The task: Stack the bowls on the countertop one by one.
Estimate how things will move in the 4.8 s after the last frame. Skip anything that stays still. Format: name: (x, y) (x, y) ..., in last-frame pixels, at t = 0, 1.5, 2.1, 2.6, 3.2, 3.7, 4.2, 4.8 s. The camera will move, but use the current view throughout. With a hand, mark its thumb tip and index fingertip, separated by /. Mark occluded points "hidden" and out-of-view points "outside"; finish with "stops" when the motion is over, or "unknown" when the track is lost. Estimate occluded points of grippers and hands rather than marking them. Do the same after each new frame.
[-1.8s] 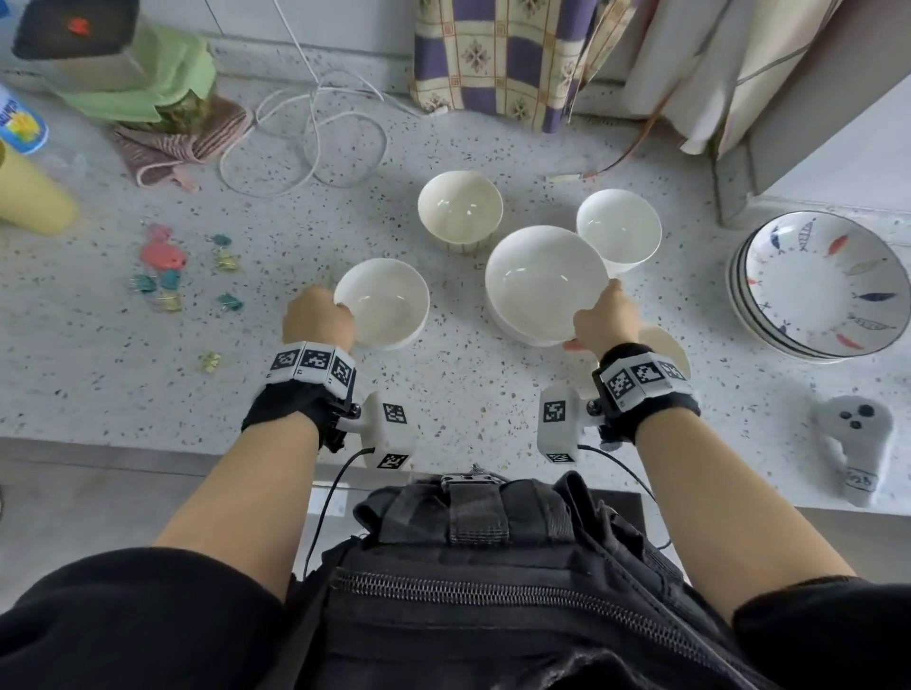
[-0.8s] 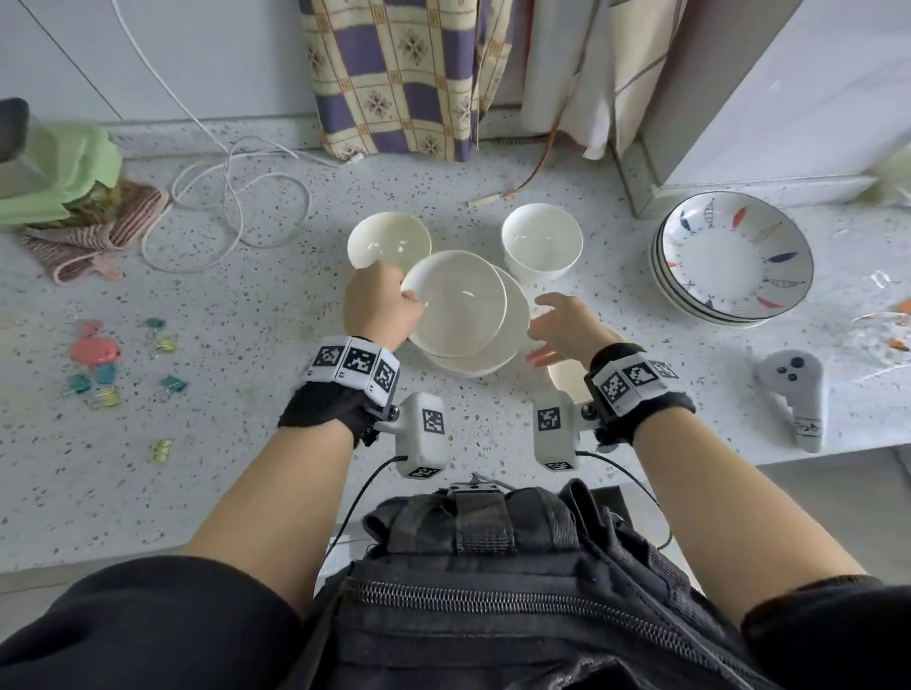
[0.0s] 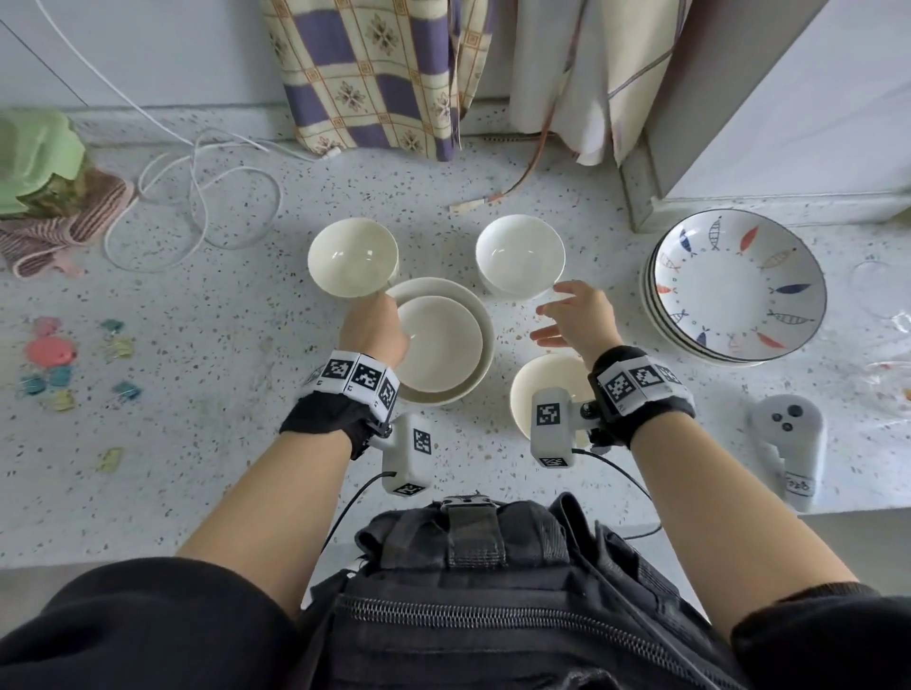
small shallow white bowl: (437, 343) (397, 378) (397, 378) (397, 378) hidden hidden hidden hidden
small deep white bowl: (520, 256) (492, 247) (435, 323) (438, 332) (438, 359) stops
small cream bowl: (353, 258) (353, 258) (353, 258) (353, 258) (353, 258) (355, 263) (370, 242) (410, 332)
left hand: (396, 333)/(388, 316) (367, 316)/(375, 330) (363, 318)/(378, 330) (365, 318)/(374, 342) (330, 265)/(324, 292) (328, 297)/(330, 284) (319, 250)/(335, 234) (378, 303)/(381, 298)
right hand: (549, 309)/(553, 286) (530, 292)/(524, 276) (484, 340)/(469, 337) (484, 348)/(471, 318) (492, 309)/(490, 315) (499, 325)/(494, 326) (491, 338)/(494, 313) (490, 355)/(493, 322)

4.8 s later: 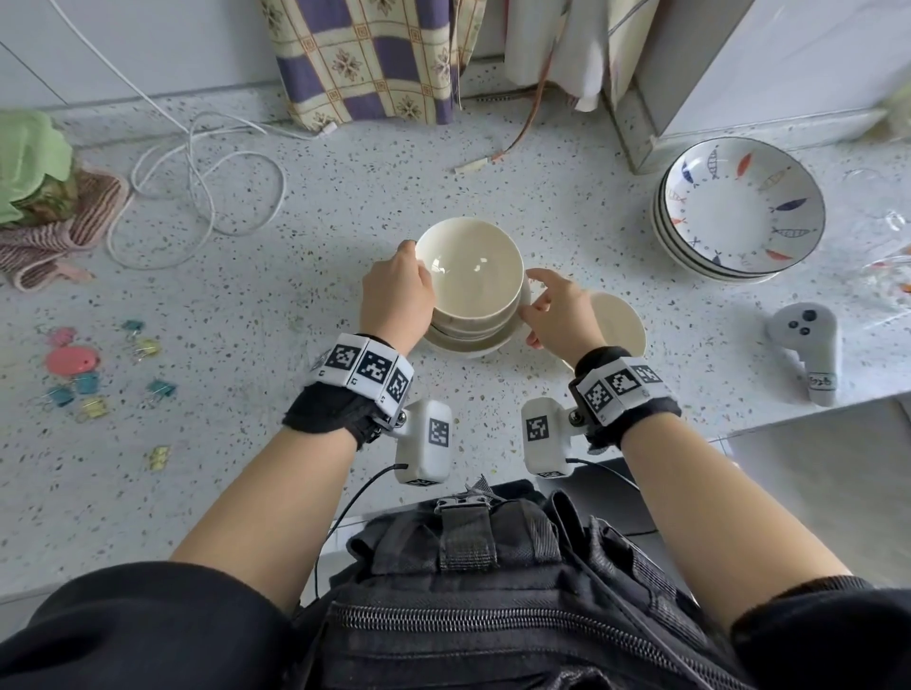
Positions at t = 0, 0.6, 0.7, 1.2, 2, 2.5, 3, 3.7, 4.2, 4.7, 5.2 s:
large white bowl: (471, 327) (471, 327) (471, 327) (471, 327) (471, 327) (471, 327) (471, 327) (471, 327) (471, 327) (472, 325) (483, 367)
small deep white bowl: (470, 324) (470, 324) (470, 324) (470, 324) (470, 324) (470, 324) (470, 324) (470, 324) (470, 324) (471, 323) (484, 361)
small cream bowl: (468, 270) (478, 278) (480, 278) (485, 282) (455, 321) (455, 321) (455, 321) (455, 321) (455, 321) (438, 335) (485, 432)
small cream bowl: (605, 330) (605, 330) (605, 330) (605, 330) (609, 279) (485, 241) (473, 256) (472, 264) (475, 263) (478, 260) (489, 304)
left hand: (419, 256)/(417, 254) (423, 265)/(413, 257) (422, 266)/(411, 257) (408, 250)/(406, 272) (407, 296)/(402, 312) (412, 297)/(409, 315) (412, 294)/(415, 317) (411, 293)/(413, 312) (410, 294)/(414, 316) (406, 302)/(416, 303) (416, 345)/(425, 344)
right hand: (528, 298)/(525, 268) (530, 305)/(519, 265) (530, 305)/(519, 263) (614, 301)/(620, 277) (642, 330)/(634, 294) (551, 259)/(516, 249) (531, 269)/(521, 286) (531, 270)/(523, 280) (548, 293)/(545, 281) (495, 340)/(483, 310) (523, 386)/(505, 362)

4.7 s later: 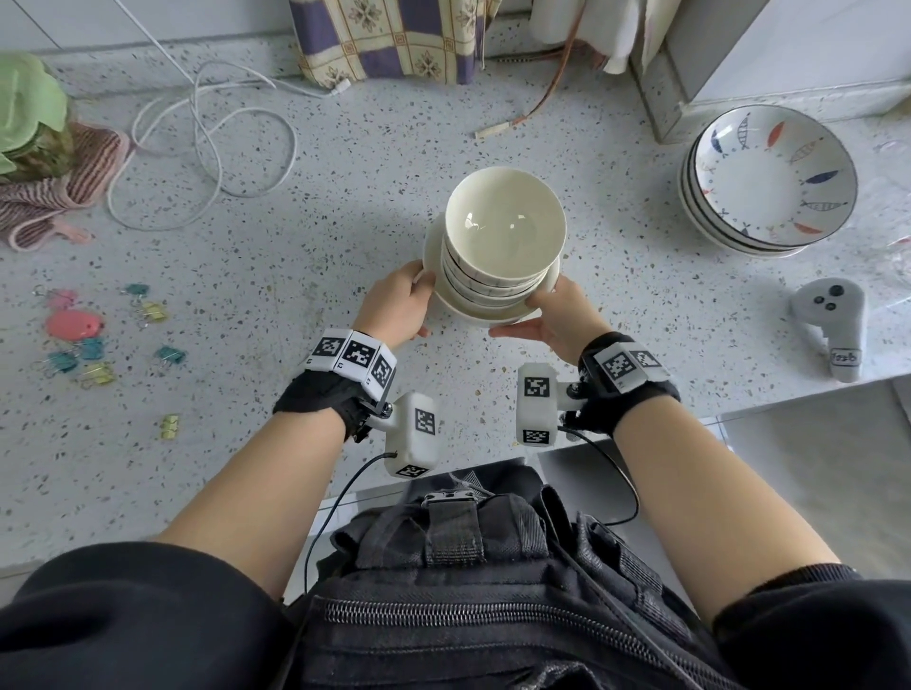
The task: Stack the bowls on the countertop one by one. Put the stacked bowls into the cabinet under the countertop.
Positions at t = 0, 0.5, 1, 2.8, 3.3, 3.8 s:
large white bowl: (491, 296) (508, 346) (571, 538) (466, 416) (461, 397) (459, 393)
small shallow white bowl: hidden hidden (571, 533) (467, 411) (462, 390) (458, 388)
small deep white bowl: (491, 293) (510, 338) (574, 525) (469, 407) (463, 387) (460, 383)
small cream bowl: (495, 285) (552, 385) outside (474, 489) (467, 460) (460, 454)
small cream bowl: (505, 225) (517, 270) (577, 450) (468, 366) (463, 346) (460, 345)
left hand: (431, 266)/(439, 269) (443, 311)/(450, 312) (498, 510)/(505, 501) (423, 459)/(394, 449) unknown
right hand: (520, 309)/(507, 279) (550, 356)/(530, 332) (623, 537)/(596, 506) (489, 422)/(493, 397) (482, 398)/(479, 385) (475, 392)/(475, 380)

